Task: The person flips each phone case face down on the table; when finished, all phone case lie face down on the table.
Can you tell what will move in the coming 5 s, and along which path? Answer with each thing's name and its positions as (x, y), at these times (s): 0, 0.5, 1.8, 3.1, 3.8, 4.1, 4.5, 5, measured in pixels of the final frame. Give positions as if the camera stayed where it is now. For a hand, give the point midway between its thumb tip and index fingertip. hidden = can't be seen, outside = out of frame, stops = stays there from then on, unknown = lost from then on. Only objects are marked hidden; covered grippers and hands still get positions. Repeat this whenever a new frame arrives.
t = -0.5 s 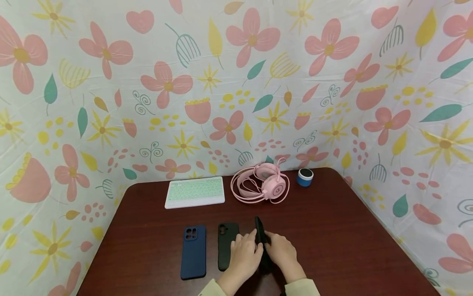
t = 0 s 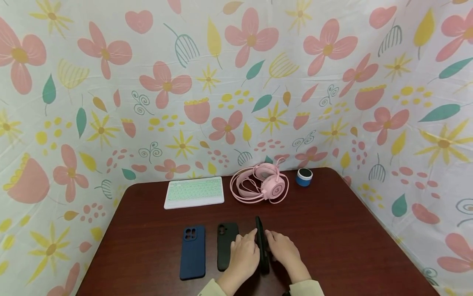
black phone case: (262, 244) (264, 245) (269, 245) (272, 245) (272, 243) stops
left hand: (265, 236) (269, 239) (275, 252) (276, 252) (275, 249) (275, 248) (273, 246) (272, 243)
right hand: (273, 234) (272, 232) (280, 228) (283, 227) stops

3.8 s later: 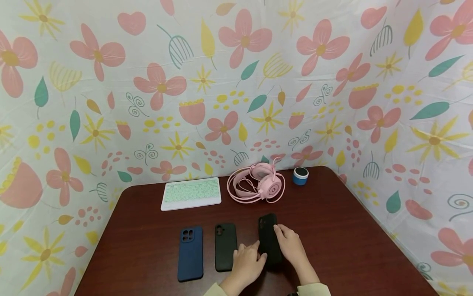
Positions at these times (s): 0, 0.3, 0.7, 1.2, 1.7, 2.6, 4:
right hand: (282, 225) (283, 226) (284, 226) (283, 226) (283, 225) (282, 231) (281, 238)

